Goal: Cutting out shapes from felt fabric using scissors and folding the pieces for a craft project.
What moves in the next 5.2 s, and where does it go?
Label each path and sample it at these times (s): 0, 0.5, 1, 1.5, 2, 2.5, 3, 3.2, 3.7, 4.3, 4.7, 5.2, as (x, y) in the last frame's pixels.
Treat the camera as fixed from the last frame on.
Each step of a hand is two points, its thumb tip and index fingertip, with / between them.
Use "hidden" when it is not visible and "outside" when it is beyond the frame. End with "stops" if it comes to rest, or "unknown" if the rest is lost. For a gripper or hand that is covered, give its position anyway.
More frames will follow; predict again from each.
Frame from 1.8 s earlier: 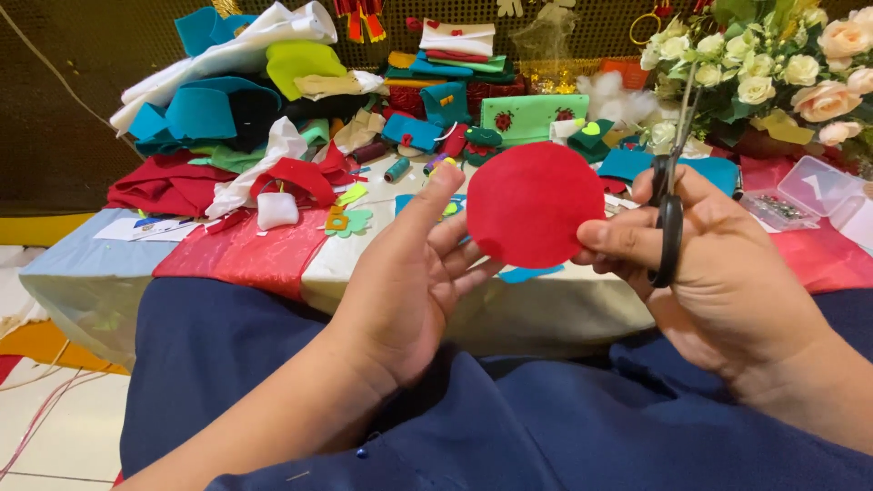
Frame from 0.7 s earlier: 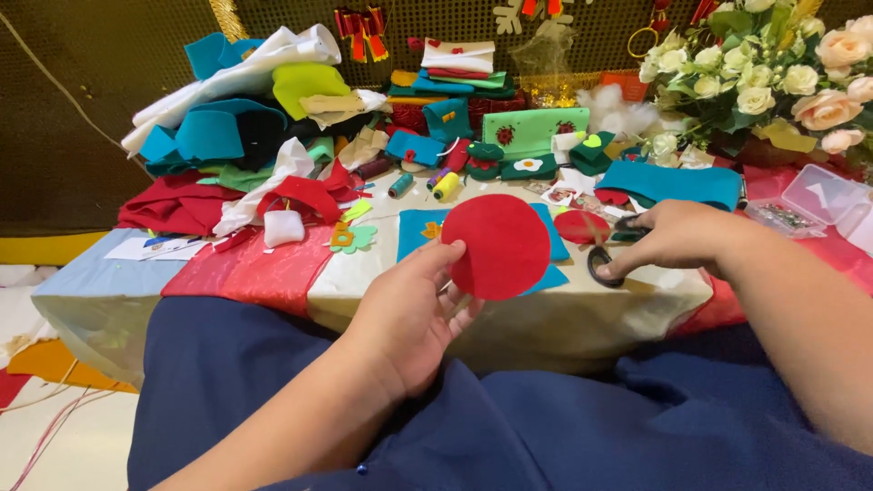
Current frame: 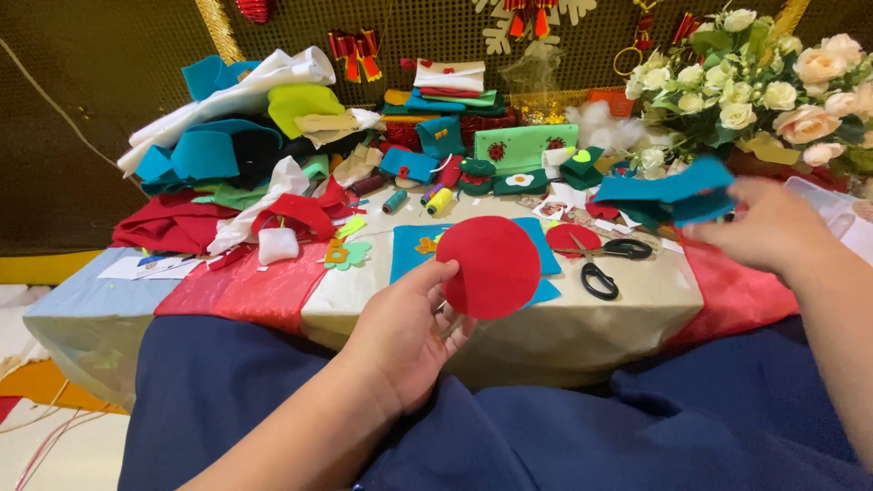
red felt circle: (488, 267) (480, 260) (478, 230) (447, 225) (479, 270) (470, 256) (460, 240) (455, 233) (494, 234) (460, 225) (450, 228) (449, 241)
folded teal felt sheet: (668, 194) (648, 155) (568, 250) (531, 267) (594, 178) (500, 249) (532, 264) (540, 280) (535, 280) (533, 264) (539, 262) (536, 281)
left hand: (452, 264)/(456, 258) (440, 259)/(456, 231) (495, 246)/(499, 252) (460, 240)/(470, 233) (447, 262)/(478, 249) (479, 241)/(457, 222) (497, 254)/(499, 242) (504, 256)/(497, 258) (514, 268)/(516, 255) (503, 258)/(499, 250) (487, 244)/(494, 267) (486, 253)/(497, 269)
right hand: (685, 230)/(711, 216) (714, 93)/(696, 90) (591, 225)/(576, 196) (572, 246)/(573, 243) (584, 240)/(601, 180) (585, 282)/(532, 220) (564, 257)/(546, 225) (560, 281)/(618, 282) (560, 264)/(560, 276) (652, 188)/(637, 190) (631, 380)/(613, 267) (569, 254)/(566, 256)

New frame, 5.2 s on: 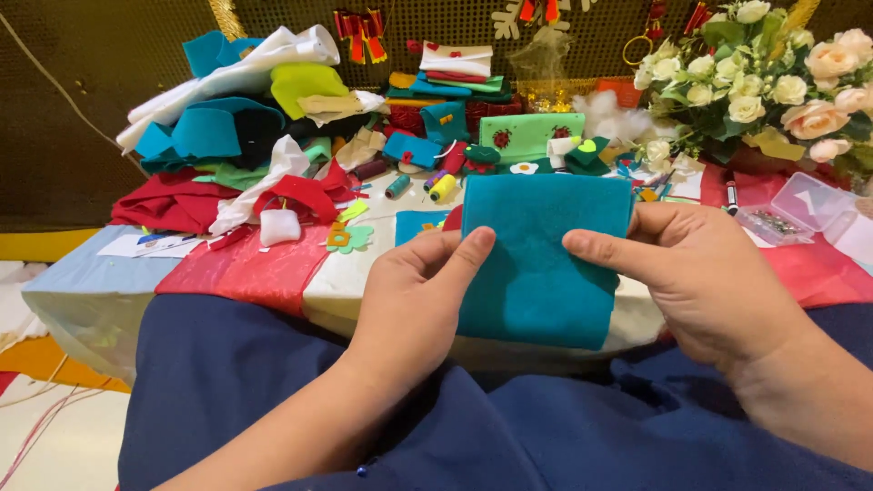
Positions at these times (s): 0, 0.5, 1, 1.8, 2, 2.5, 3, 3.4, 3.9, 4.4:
red felt circle: (453, 220) (451, 213) (436, 212) (397, 196) stops
folded teal felt sheet: (542, 259) (536, 261) (522, 246) (535, 271) (547, 258) (567, 232) (590, 158) (555, 173) (541, 179) (530, 188)
left hand: (488, 236)/(498, 253) (489, 231)/(491, 247) (481, 223)/(481, 237) (508, 223)/(518, 238) (513, 207)/(523, 216) (510, 184)/(495, 197) (532, 197)/(480, 218) (503, 187)/(488, 204) (548, 238)/(569, 177) (521, 251)/(510, 136)
right hand: (571, 239)/(568, 241) (569, 249)/(567, 221) (568, 226)/(580, 234) (572, 245)/(560, 207) (602, 231)/(598, 171) (642, 193)/(630, 131) (669, 148)/(651, 120) (626, 202)/(633, 167) (607, 210)/(598, 185) (593, 254)/(610, 155)

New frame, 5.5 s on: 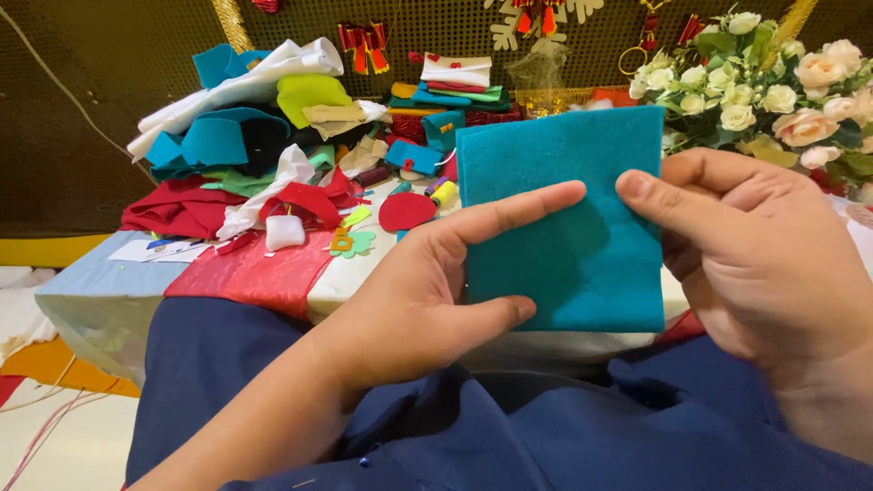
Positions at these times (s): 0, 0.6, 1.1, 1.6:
folded teal felt sheet: (562, 221) (513, 175) (479, 168) (489, 170)
left hand: (524, 307)/(575, 190) (521, 247)/(518, 151) (488, 215)/(471, 131) (494, 215)/(477, 123)
right hand: (629, 181)/(643, 193) (593, 237)/(608, 145) (621, 207)/(605, 170) (591, 274)/(620, 238)

